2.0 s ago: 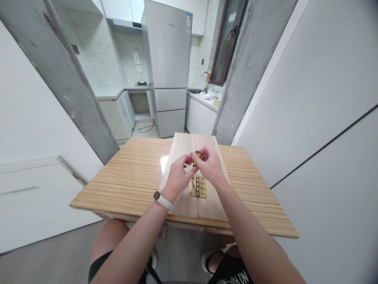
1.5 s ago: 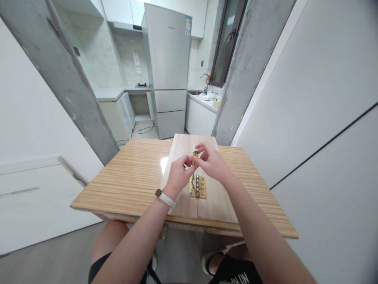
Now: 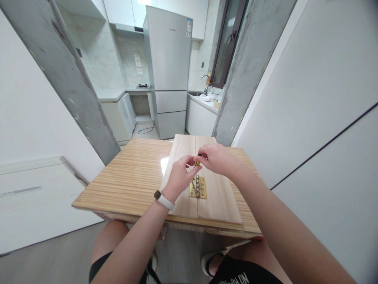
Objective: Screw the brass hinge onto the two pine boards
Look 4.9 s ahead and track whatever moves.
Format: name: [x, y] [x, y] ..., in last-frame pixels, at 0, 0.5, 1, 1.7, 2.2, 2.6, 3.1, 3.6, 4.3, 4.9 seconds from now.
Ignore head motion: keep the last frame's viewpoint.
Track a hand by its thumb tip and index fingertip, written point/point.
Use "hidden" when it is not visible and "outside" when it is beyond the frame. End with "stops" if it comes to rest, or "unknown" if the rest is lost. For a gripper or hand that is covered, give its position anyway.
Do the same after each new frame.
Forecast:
right hand: [197, 157]/[203, 163] [195, 156]/[202, 161] [199, 157]/[194, 160] [196, 156]/[202, 160] [195, 154]/[202, 159] [197, 159]/[194, 155] [202, 158]/[196, 162] [197, 157]/[202, 161] [192, 155]/[203, 162] [203, 158]/[194, 160]

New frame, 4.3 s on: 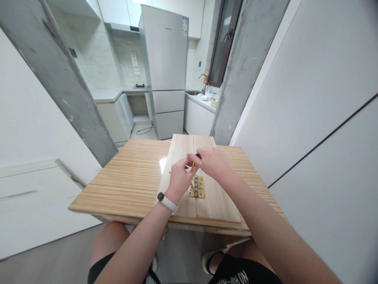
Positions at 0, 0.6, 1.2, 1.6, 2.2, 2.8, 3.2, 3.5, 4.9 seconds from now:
right hand: [189, 155]/[200, 161] [200, 158]/[192, 160] [198, 157]/[196, 159] [194, 156]/[201, 161] [190, 154]/[199, 160] [196, 158]/[190, 159] [197, 157]/[196, 161] [194, 157]/[199, 161] [194, 159]/[191, 161]

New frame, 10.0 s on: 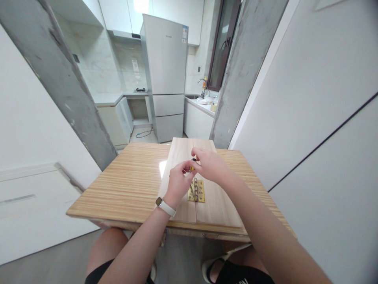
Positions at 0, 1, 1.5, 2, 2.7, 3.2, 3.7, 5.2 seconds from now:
right hand: [190, 161]/[193, 159] [196, 162]/[193, 164] [194, 163]/[195, 164] [192, 160]/[196, 165] [189, 160]/[197, 164] [190, 159]/[198, 165] [195, 164]/[189, 162] [194, 163]/[189, 158]

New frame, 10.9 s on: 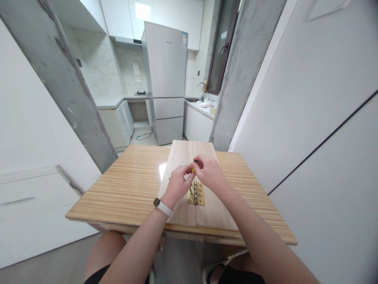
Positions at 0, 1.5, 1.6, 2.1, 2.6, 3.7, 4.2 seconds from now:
left hand: [194, 173]/[196, 172] [194, 174]/[195, 173] [194, 174]/[195, 172] [194, 174]/[195, 173] [194, 175]/[196, 172] [193, 174]/[196, 175] [179, 169]/[181, 168]
right hand: [194, 164]/[193, 164] [194, 165]/[193, 166] [194, 165]/[193, 166] [196, 166]/[189, 166] [195, 168]/[190, 165] [193, 165]/[194, 166] [194, 167]/[198, 169]

